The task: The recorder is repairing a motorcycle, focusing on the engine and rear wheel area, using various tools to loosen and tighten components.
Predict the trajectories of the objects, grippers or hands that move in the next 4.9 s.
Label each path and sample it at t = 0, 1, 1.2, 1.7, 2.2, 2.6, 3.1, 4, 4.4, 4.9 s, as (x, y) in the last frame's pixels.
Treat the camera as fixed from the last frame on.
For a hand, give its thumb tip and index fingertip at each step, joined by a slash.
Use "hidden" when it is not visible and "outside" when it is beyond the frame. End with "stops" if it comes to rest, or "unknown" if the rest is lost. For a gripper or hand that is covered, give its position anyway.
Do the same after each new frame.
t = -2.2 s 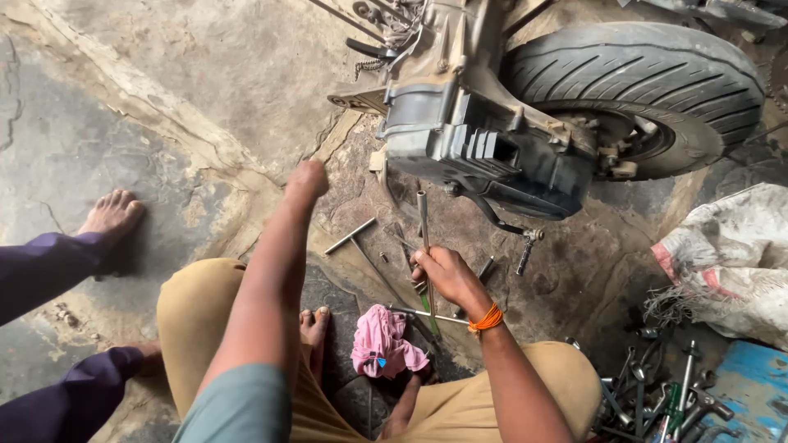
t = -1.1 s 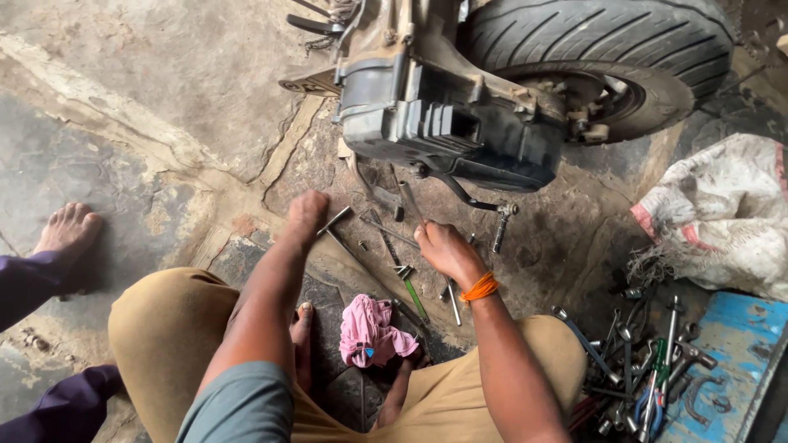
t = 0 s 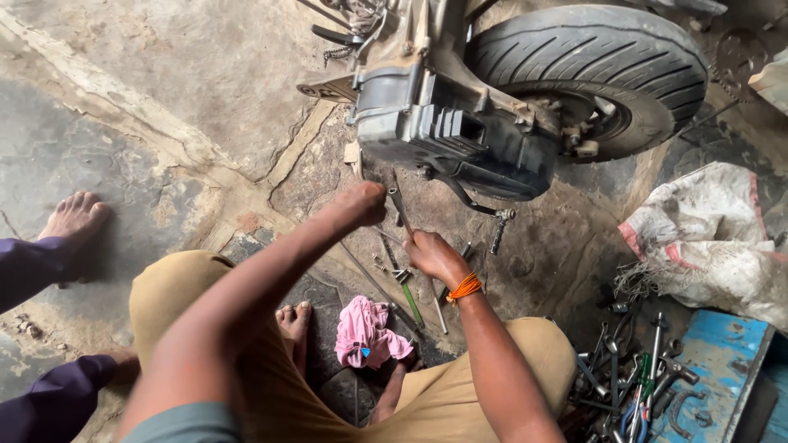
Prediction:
T-handle socket wrench with chrome crossbar: (415, 250) (383, 261) (377, 257) (376, 264) (385, 261) (394, 257) (394, 266) (447, 293) (466, 300) (467, 307)
left hand: (374, 205)/(373, 208) (372, 176)/(366, 178) (366, 166)/(362, 169) (351, 116)/(377, 131) (371, 110)/(385, 137) (358, 115)/(389, 131) (346, 117)/(378, 129) (366, 96)/(332, 79) (370, 95)/(339, 75) (380, 92)/(349, 72)
right hand: (406, 241)/(410, 251) (377, 259)/(381, 266) (377, 265)/(382, 272) (376, 274)/(378, 280) (397, 277)/(400, 282) (401, 271)/(403, 279) (413, 287)/(421, 296) (441, 300)/(442, 303) (444, 285)/(442, 277) (423, 276)/(423, 272)

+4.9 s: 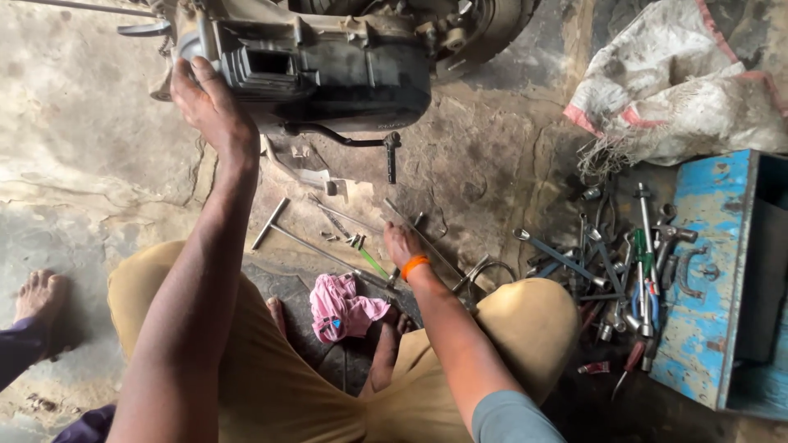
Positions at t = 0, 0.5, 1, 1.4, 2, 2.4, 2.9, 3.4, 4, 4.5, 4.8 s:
T-handle socket wrench with black crossbar: (353, 220) (356, 225) (439, 168) (435, 171) (400, 186) (367, 178) (343, 188) (328, 189) (341, 196) (355, 195) (360, 192)
left hand: (195, 63)/(174, 58) (195, 69)/(175, 64) (193, 70)/(170, 64) (195, 72)/(173, 67) (193, 69)/(171, 66) (197, 75)/(186, 62) (234, 106)/(243, 100) (276, 122)/(281, 120) (301, 122)/(309, 125) (281, 134)/(321, 135) (246, 110)/(300, 90)
right hand: (392, 234)/(392, 230) (369, 223)/(372, 241) (473, 180)/(452, 181) (448, 197)/(438, 201) (413, 213)/(404, 220) (383, 204)/(374, 211) (359, 214)/(351, 220) (346, 223)/(337, 228) (363, 235)/(356, 241) (370, 231)/(361, 236) (375, 230)/(367, 235)

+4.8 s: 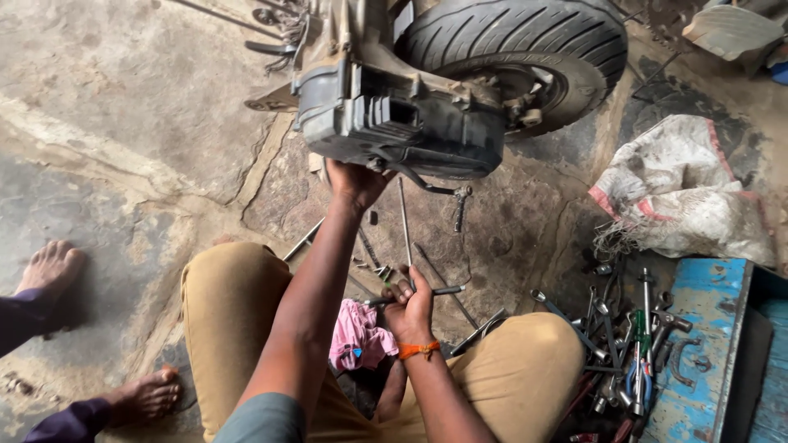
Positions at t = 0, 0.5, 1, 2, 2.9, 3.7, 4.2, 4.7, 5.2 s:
T-handle socket wrench with black crossbar: (405, 228) (398, 229) (384, 231) (377, 227) (376, 222) (384, 225) (382, 224) (368, 223) (367, 227)
left hand: (329, 137)/(377, 128) (361, 154)/(368, 153) (364, 143)/(371, 143) (359, 153)/(367, 157) (408, 254)/(382, 235) (412, 272)/(398, 267) (421, 283)/(408, 286) (343, 259)/(361, 275) (345, 262)/(361, 278)
right hand: (413, 267)/(405, 269) (410, 273)/(400, 276) (400, 279)/(389, 283) (381, 263)/(371, 260) (375, 263)/(366, 256) (376, 267)/(369, 274) (412, 270)/(393, 271) (356, 271)/(365, 277) (359, 275)/(357, 269)

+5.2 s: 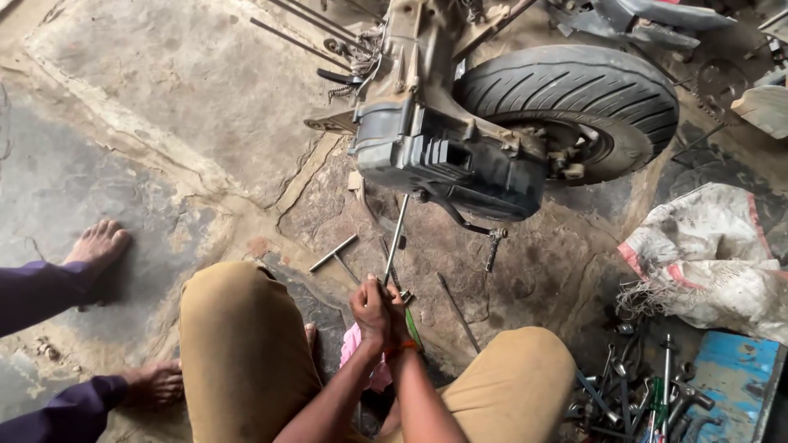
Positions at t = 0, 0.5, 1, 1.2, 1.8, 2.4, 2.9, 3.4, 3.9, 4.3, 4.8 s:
left hand: (371, 277)/(384, 296) (385, 286)/(368, 276) (385, 300)/(385, 280) (390, 304)/(385, 300) (401, 299)/(392, 269) (389, 294)/(390, 303) (380, 292)/(374, 303) (404, 300)/(403, 291) (406, 302)/(401, 280) (394, 234)/(390, 227) (425, 304)/(422, 300)
right hand: (377, 293)/(375, 286) (381, 283)/(383, 284) (407, 277)/(395, 282) (419, 276)/(406, 285) (448, 290)/(439, 301) (385, 293)/(385, 303) (396, 295)/(385, 317) (342, 298)/(357, 307) (414, 282)/(403, 288) (402, 292)/(392, 289) (401, 277)/(395, 287)

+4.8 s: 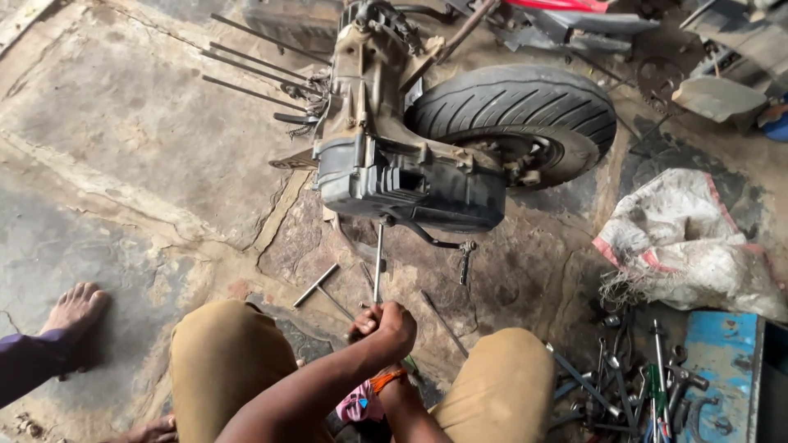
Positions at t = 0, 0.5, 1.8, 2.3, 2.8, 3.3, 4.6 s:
left hand: (411, 328)/(407, 324) (405, 341)/(400, 342) (426, 338)/(407, 343) (379, 314)/(387, 334) (349, 298)/(358, 319) (348, 298)/(354, 319) (379, 331)/(372, 328)
right hand: (384, 304)/(379, 315) (381, 319)/(380, 328) (356, 310)/(350, 323) (392, 311)/(395, 329) (373, 308)/(373, 312) (382, 290)/(364, 297) (408, 300)/(408, 312)

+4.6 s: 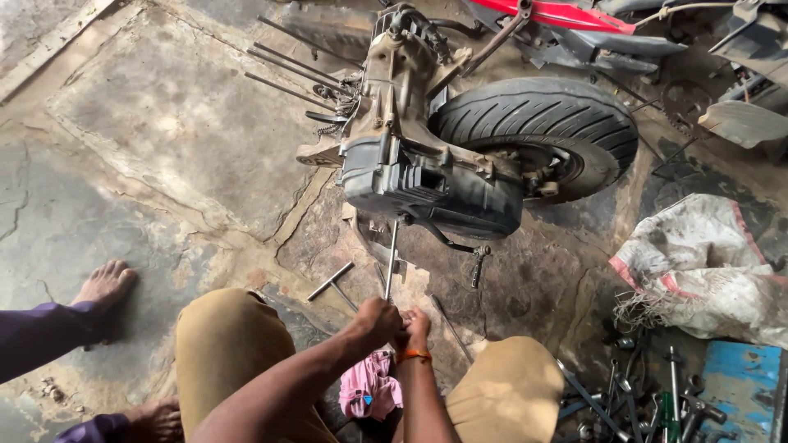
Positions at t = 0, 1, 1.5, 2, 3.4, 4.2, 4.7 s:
left hand: (385, 326)/(378, 323) (387, 297)/(377, 322) (385, 286)/(381, 318) (373, 294)/(380, 307) (367, 326)/(364, 331) (371, 331)/(364, 304) (377, 303)/(372, 322)
right hand: (414, 302)/(414, 313) (431, 297)/(428, 321) (411, 301)/(403, 326) (365, 313)/(363, 334) (366, 317)/(363, 324) (430, 316)/(419, 334) (430, 300)/(417, 322)

